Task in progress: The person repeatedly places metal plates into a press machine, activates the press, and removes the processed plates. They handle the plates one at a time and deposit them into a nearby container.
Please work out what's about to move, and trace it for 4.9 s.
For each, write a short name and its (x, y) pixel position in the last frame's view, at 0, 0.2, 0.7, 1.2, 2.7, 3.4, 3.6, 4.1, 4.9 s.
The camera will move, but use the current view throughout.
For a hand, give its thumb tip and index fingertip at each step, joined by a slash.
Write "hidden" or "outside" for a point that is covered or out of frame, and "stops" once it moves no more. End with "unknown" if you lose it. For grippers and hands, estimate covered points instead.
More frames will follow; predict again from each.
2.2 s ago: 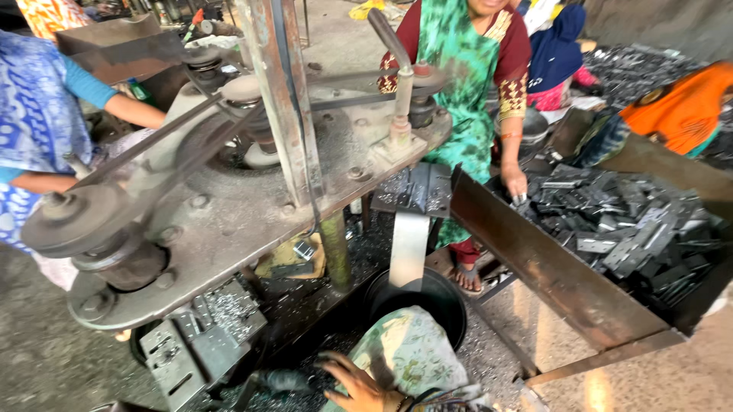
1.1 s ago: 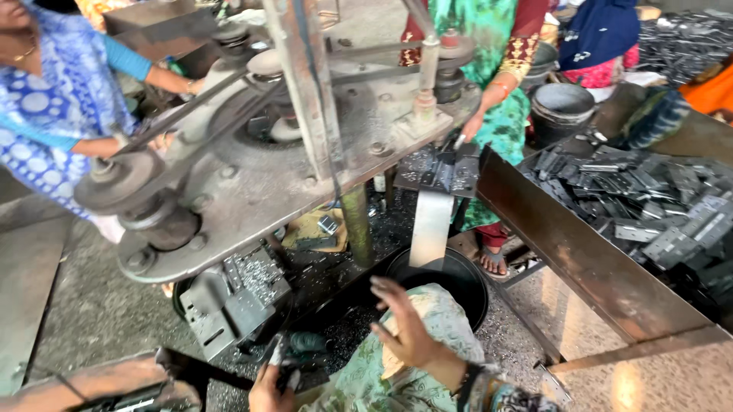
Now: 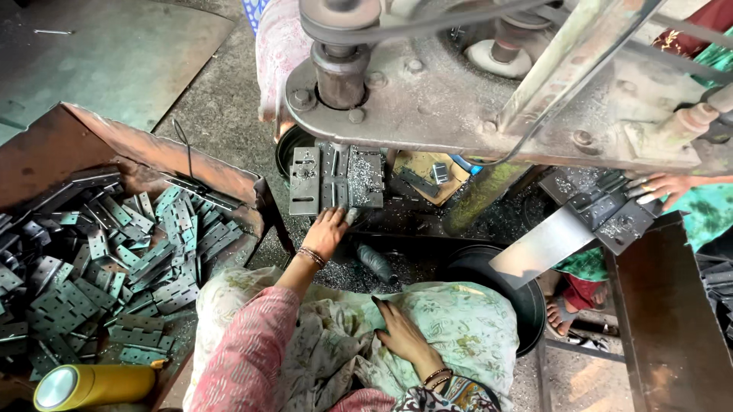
steel hinge plate: (334, 196) (334, 192) (336, 185) (324, 167) (333, 165) (349, 169) (347, 179) (355, 168) (356, 169)
lever with black wrapped handle: (376, 263) (376, 263) (376, 263) (376, 263) (376, 263) (376, 263) (376, 263) (390, 236) (389, 265)
left hand: (336, 229)/(348, 211) (326, 226)/(329, 202) (332, 207)/(331, 193) (327, 203)/(321, 180) (332, 191)/(326, 178) (347, 201)/(344, 186) (347, 205)/(345, 188) (357, 194)/(350, 185) (354, 195)/(349, 189)
right hand: (379, 334)/(378, 296) (377, 333)/(374, 295) (385, 322)/(379, 287) (378, 316)/(373, 285) (385, 301)/(378, 274) (418, 258)/(419, 241) (414, 261)/(410, 237) (391, 259)/(404, 228) (401, 292)/(409, 276)

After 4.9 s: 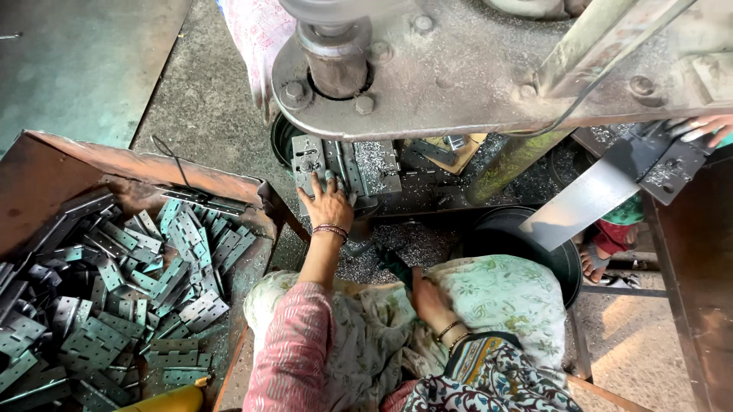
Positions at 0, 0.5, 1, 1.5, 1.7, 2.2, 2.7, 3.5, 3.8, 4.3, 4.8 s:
steel hinge plate: (340, 167) (339, 159) (340, 157) (342, 149) (345, 156) (344, 150) (343, 156) (342, 149) (349, 175) (348, 188) (378, 190)
lever with black wrapped handle: (395, 265) (393, 251) (399, 261) (399, 253) (401, 257) (400, 262) (401, 256) (403, 258) (407, 256) (406, 256) (398, 255)
left hand: (344, 197)/(337, 190) (347, 194)/(337, 188) (352, 187)/(339, 174) (342, 185)/(338, 170) (341, 181)/(338, 168) (333, 177)/(331, 171) (352, 177)/(338, 160) (347, 169)/(337, 156) (360, 204)/(347, 196) (351, 203)/(348, 188) (342, 198)/(345, 186)
right hand: (411, 288)/(417, 270) (412, 277)/(417, 256) (411, 284)/(416, 257) (414, 281)/(416, 258) (417, 283)/(422, 262) (411, 286)/(417, 267) (418, 283)/(424, 261) (415, 285)/(422, 262) (419, 279)/(428, 259) (418, 280)/(428, 256) (394, 201)/(398, 185)

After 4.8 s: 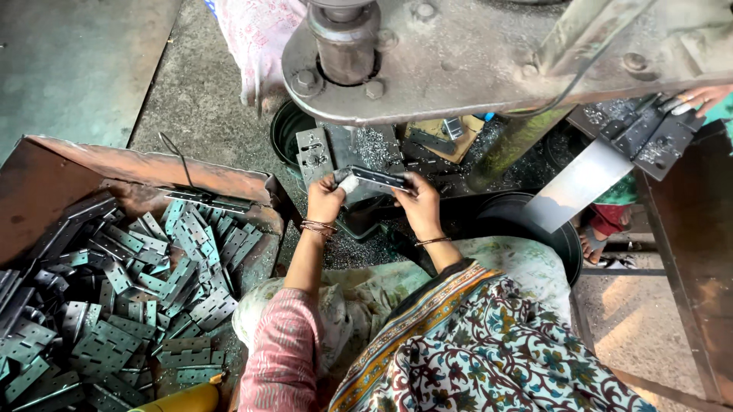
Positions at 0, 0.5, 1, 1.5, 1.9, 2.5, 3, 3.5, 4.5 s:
steel hinge plate: (376, 180) (355, 178) (348, 163) (345, 153) (345, 141) (344, 149) (340, 142) (313, 151) hidden
lever with black wrapped handle: (399, 241) (404, 249) (408, 256) (403, 242) (404, 245) (406, 257) (402, 248) (404, 251) (397, 250)
left hand: (341, 189)/(344, 178) (362, 200)/(347, 179) (354, 185)/(344, 176) (347, 181)/(343, 170) (347, 173)/(342, 164) (347, 167)/(341, 156) (349, 165)/(340, 155) (335, 174)/(323, 163) (216, 294)/(212, 277)
right hand: (392, 189)/(395, 173) (381, 221)/(376, 195) (418, 275)/(424, 255) (420, 272)/(425, 250) (417, 272)/(423, 249) (417, 271)/(420, 248) (419, 272)/(425, 252) (412, 270)/(419, 246) (412, 266)/(412, 248)

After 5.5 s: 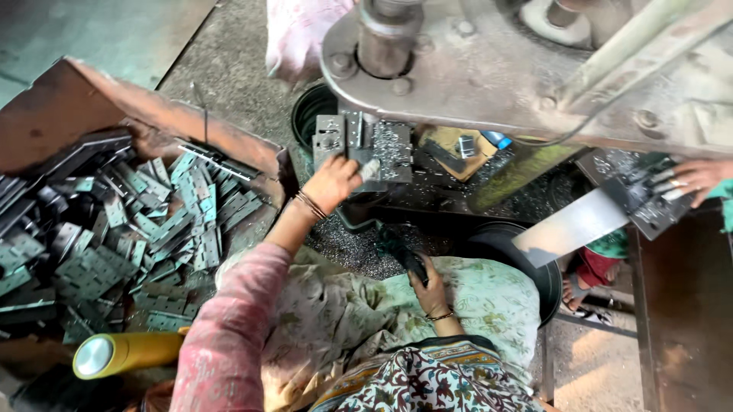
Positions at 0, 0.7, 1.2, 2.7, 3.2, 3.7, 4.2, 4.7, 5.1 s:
steel hinge plate: (357, 172) (361, 161) (360, 147) (367, 139) (363, 140) (364, 145) (364, 135) (368, 168) (365, 175)
left hand: (346, 186)/(358, 176) (359, 193)/(368, 176) (363, 185)/(366, 175) (361, 166)/(359, 157) (361, 167)/(358, 157) (362, 165)/(358, 156) (364, 165)/(357, 153) (360, 196)/(360, 183) (359, 183)/(354, 173)
right hand: (409, 272)/(414, 254) (410, 268)/(415, 249) (406, 273)/(416, 246) (410, 281)/(420, 264) (402, 284)/(414, 268) (402, 291)/(411, 273) (409, 280)/(420, 265) (413, 275)/(424, 261) (406, 260)/(418, 248)

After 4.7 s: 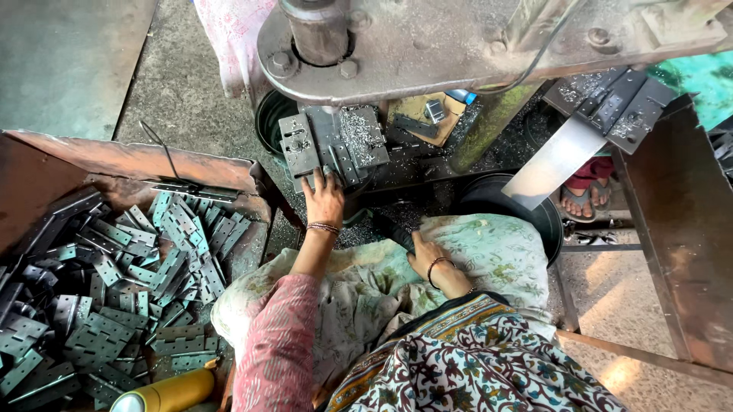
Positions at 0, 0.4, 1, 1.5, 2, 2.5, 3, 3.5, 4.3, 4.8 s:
steel hinge plate: (336, 164) (333, 172) (349, 167) (333, 166) (334, 156) (330, 152) (328, 139) (324, 130) (322, 132) (268, 162)
lever with black wrapped handle: (396, 235) (388, 232) (380, 231) (380, 231) (392, 237) (391, 237) (389, 236) (389, 235) (390, 244) (390, 237)
left hand: (336, 194)/(332, 180) (329, 182)/(322, 173) (310, 182)/(305, 167) (339, 184)/(328, 171) (331, 177)/(328, 166) (331, 175)/(326, 169) (331, 167)/(323, 155) (336, 164)/(325, 152) (330, 159)/(323, 146) (290, 181)/(276, 166)
right hand: (409, 254)/(416, 238) (399, 243)/(407, 227) (368, 185)/(364, 173) (372, 228)/(368, 204) (408, 262)/(408, 233) (405, 257)/(407, 232) (405, 259)/(407, 234) (407, 257)/(409, 234) (404, 262)/(407, 237) (401, 258)/(405, 235)

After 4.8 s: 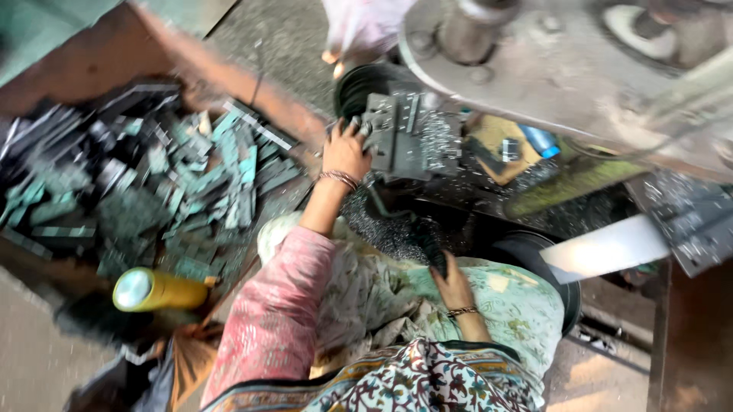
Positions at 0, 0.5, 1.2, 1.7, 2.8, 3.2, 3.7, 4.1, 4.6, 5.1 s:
steel hinge plate: hidden hidden hidden (205, 186) (398, 153) (403, 143) (403, 139) (402, 134) (401, 122) (404, 122)
lever with black wrapped handle: (432, 248) (430, 252) (427, 254) (431, 253) (431, 245) (427, 237) (419, 246) stops
left hand: (369, 154)/(363, 135) (234, 222)/(222, 211) (246, 207)/(246, 198) (218, 211)/(212, 192) (396, 174)/(390, 158) (401, 166)/(393, 159) (405, 164)/(394, 159) (405, 167)/(394, 157) (401, 161)/(392, 152) (399, 153)/(395, 145)

